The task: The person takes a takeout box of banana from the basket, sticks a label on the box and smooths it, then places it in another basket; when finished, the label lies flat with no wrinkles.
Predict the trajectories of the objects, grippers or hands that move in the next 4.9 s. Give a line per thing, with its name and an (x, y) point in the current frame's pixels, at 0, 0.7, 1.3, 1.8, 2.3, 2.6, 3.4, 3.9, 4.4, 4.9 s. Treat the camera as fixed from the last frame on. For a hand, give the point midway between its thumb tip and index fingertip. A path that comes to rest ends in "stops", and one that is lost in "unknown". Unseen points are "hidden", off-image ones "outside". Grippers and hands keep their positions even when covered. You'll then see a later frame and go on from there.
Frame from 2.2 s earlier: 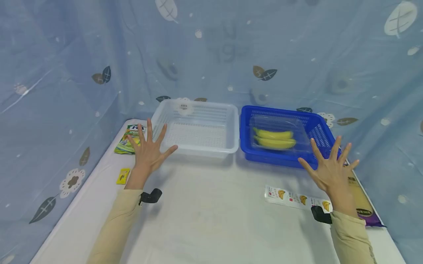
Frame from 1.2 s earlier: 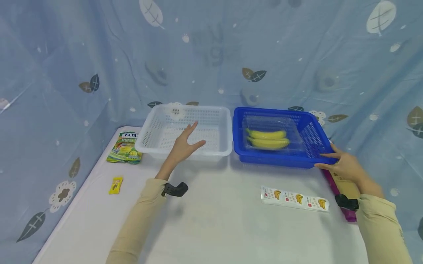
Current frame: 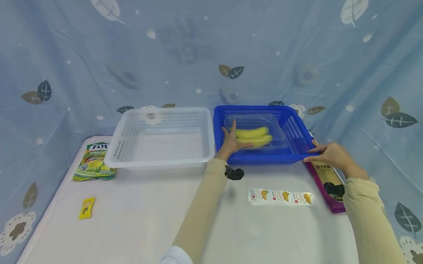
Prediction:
clear plastic takeout box of bananas: (255, 134) (260, 134) (259, 132) (255, 131) (253, 132) (254, 134) (246, 149) (236, 168) (226, 186) (209, 196)
left hand: (245, 131) (252, 135) (248, 136) (240, 137) (235, 140) (234, 141) (220, 161) (206, 187) (196, 214) (180, 224)

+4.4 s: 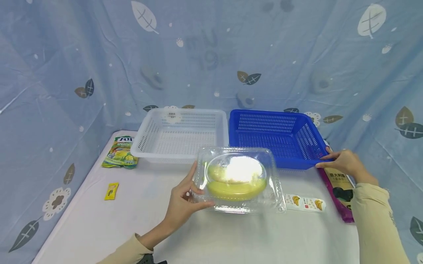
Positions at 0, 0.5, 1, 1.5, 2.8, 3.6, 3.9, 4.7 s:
clear plastic takeout box of bananas: (237, 180) (220, 189) (205, 192) (193, 191) (185, 186) (182, 185) stops
left hand: (208, 201) (193, 211) (178, 210) (166, 211) (156, 204) (156, 200) (157, 199) (257, 203)
right hand: (322, 166) (322, 166) (322, 166) (322, 166) (322, 165) (322, 161) (327, 156) (290, 194)

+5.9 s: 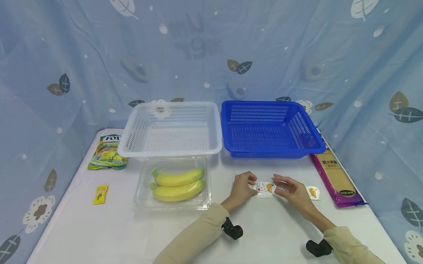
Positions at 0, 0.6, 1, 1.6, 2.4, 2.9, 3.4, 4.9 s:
white banana label sticker: (265, 188) (265, 187) (265, 188) (273, 186) (277, 178) (268, 178) (255, 175) (186, 173)
left hand: (259, 188) (258, 189) (258, 189) (258, 188) (227, 184) (163, 182) (148, 196) (150, 195)
right hand: (276, 186) (276, 189) (277, 189) (285, 188) (290, 181) (282, 180) (268, 177) (197, 170)

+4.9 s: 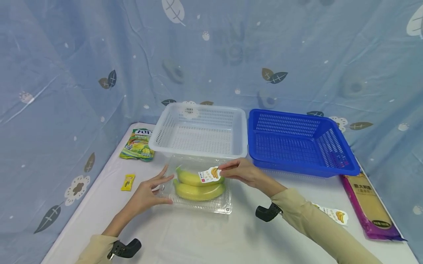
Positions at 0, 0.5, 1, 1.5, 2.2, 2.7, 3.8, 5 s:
white banana label sticker: (210, 175) (203, 179) (201, 179) (201, 180) (200, 181) (201, 177) (201, 183) (210, 174)
left hand: (174, 190) (173, 190) (174, 190) (174, 190) (174, 190) (174, 190) (162, 153) (162, 152)
right hand: (221, 173) (209, 173) (204, 172) (203, 174) (200, 176) (198, 187) (213, 200) (227, 199)

